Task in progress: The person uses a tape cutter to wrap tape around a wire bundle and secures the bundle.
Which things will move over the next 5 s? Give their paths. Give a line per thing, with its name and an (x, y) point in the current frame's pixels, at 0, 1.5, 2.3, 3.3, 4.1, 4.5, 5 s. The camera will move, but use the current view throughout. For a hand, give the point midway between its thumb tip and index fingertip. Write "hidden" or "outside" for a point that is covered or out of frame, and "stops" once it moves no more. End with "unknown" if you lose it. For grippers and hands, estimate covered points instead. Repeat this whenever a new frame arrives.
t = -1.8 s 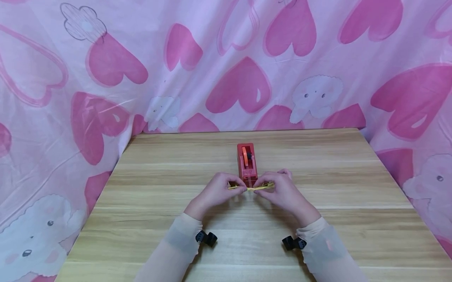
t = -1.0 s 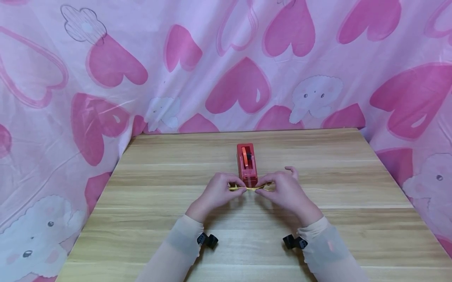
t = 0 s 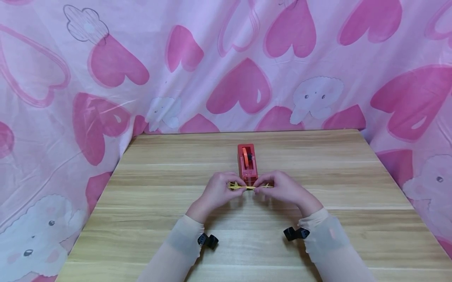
left hand: (247, 189) (248, 190) (248, 188) (248, 189) (247, 189) (246, 178) (248, 178)

